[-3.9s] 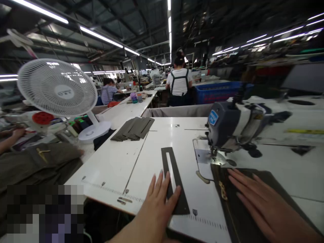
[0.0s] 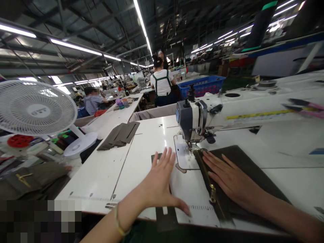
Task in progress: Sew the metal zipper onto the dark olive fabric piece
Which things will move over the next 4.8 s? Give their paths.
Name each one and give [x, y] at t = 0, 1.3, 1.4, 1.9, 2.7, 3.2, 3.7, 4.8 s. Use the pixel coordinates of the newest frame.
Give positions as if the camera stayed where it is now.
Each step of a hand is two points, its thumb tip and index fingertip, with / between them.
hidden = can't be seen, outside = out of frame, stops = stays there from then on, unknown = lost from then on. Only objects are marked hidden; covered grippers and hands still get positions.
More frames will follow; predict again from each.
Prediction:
dark olive fabric panel with metal zipper: [235, 182] [232, 179] [234, 176] [237, 168] [237, 171] [230, 172] [220, 158] [220, 158]
slotted olive facing strip: [163, 191] [206, 182] [207, 181] [200, 175] [199, 174] [205, 176] [201, 166] [200, 165]
left hand: [191, 223]/[178, 156] [197, 168]/[202, 167] [197, 167]/[201, 167] [193, 166]/[199, 163] [191, 167]/[197, 162] [196, 164]/[198, 161] [194, 157]/[195, 157] [193, 157]/[195, 157]
right hand: [208, 174]/[200, 159] [214, 173]/[200, 158] [214, 172]/[200, 157] [214, 168]/[200, 154] [206, 166]/[202, 153] [214, 171]/[202, 154] [210, 167]/[199, 150] [210, 165]/[197, 149]

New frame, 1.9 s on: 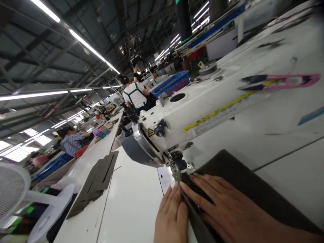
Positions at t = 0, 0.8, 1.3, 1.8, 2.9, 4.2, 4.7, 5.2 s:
dark olive fabric panel with metal zipper: [235, 196] [238, 196] [230, 207] [210, 184] [209, 182] [219, 192] [220, 189] [212, 179]
slotted olive facing strip: [198, 216] [197, 211] [202, 219] [194, 201] [192, 199] [193, 202] [194, 199] [189, 188]
left hand: [183, 208]/[190, 196] [182, 207]/[188, 193] [185, 201]/[188, 193] [180, 189]/[184, 185] [180, 190]/[184, 184] [183, 203]/[186, 194] [188, 203]/[187, 195] [183, 192]/[184, 186]
right hand: [208, 204]/[183, 187] [198, 203]/[187, 182] [210, 209]/[183, 192] [204, 198]/[179, 183] [204, 195]/[178, 181] unknown

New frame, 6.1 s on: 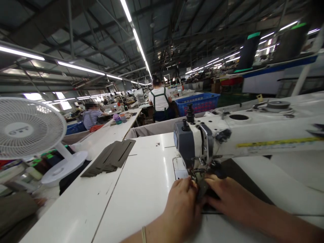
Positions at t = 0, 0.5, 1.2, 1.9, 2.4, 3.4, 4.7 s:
dark olive fabric panel with metal zipper: [230, 186] [226, 189] [230, 186] [231, 187] [229, 188] [229, 179] [220, 174]
slotted olive facing strip: [201, 184] [201, 185] [205, 183] [205, 181] [204, 183] [202, 176] [197, 173]
left hand: [199, 201]/[201, 194] [198, 205]/[204, 196] [200, 203]/[204, 196] [200, 203]/[203, 197] [200, 207]/[204, 196] [199, 194]/[201, 193] [194, 186]/[196, 188]
right hand: [208, 191]/[203, 193] [210, 180]/[206, 188] [210, 179]/[206, 180] [210, 176]/[209, 179] unknown

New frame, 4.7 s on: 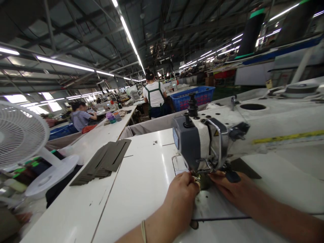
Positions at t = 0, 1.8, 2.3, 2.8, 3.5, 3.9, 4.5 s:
dark olive fabric panel with metal zipper: [225, 172] [282, 216] [251, 211] [263, 221] [261, 216] [263, 212] [259, 215]
slotted olive facing strip: [200, 173] [259, 193] [254, 198] [250, 184] [245, 179] [245, 178] [243, 176]
left hand: [197, 188]/[199, 189] [203, 188]/[207, 208] outside [212, 202]/[213, 199] [201, 190]/[202, 190] [200, 189]/[202, 190] [201, 186]/[200, 187]

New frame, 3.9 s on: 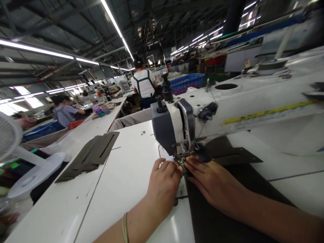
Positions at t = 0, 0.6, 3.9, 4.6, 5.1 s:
dark olive fabric panel with metal zipper: [230, 186] [228, 189] [227, 192] [232, 213] [240, 214]
slotted olive facing strip: [219, 159] [218, 157] [184, 152] [199, 213] [201, 214]
left hand: [180, 172]/[182, 173] [181, 169]/[181, 171] [176, 165]/[176, 171] [186, 211]/[191, 202] [188, 213]/[192, 201]
right hand: [193, 174]/[183, 166] [191, 171]/[184, 167] outside/[158, 238] [222, 154]/[222, 151] [218, 158]/[212, 156]

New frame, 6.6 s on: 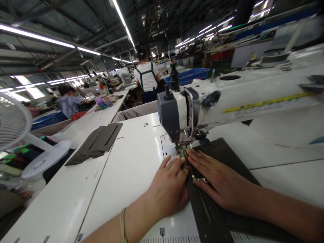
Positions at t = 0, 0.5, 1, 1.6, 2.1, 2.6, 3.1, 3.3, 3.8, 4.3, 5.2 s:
dark olive fabric panel with metal zipper: [225, 186] [225, 180] [224, 181] [227, 175] [218, 164] [215, 159] [209, 158] [209, 158] [212, 154] [213, 155] [215, 157]
slotted olive facing strip: [199, 190] [199, 185] [194, 182] [194, 175] [188, 163] [186, 159] [187, 164] [187, 162] [189, 158] [190, 158] [186, 158]
left hand: [187, 189]/[191, 171] [184, 181]/[190, 166] [186, 182]/[189, 167] [183, 179]/[191, 168] [183, 168]/[189, 164] [180, 167]/[183, 161] [185, 174]/[188, 161] [186, 175]/[189, 162] [183, 172]/[190, 161] [183, 171]/[191, 161] [185, 178]/[191, 173]
right hand: [198, 178]/[187, 159] [195, 172]/[186, 154] [203, 218]/[193, 194] [203, 216]/[193, 192] [202, 192]/[186, 177] [196, 181]/[186, 171] [188, 149]/[187, 153] [187, 150]/[189, 154] [189, 146]/[192, 149] [189, 143]/[192, 146] [200, 183]/[188, 171]

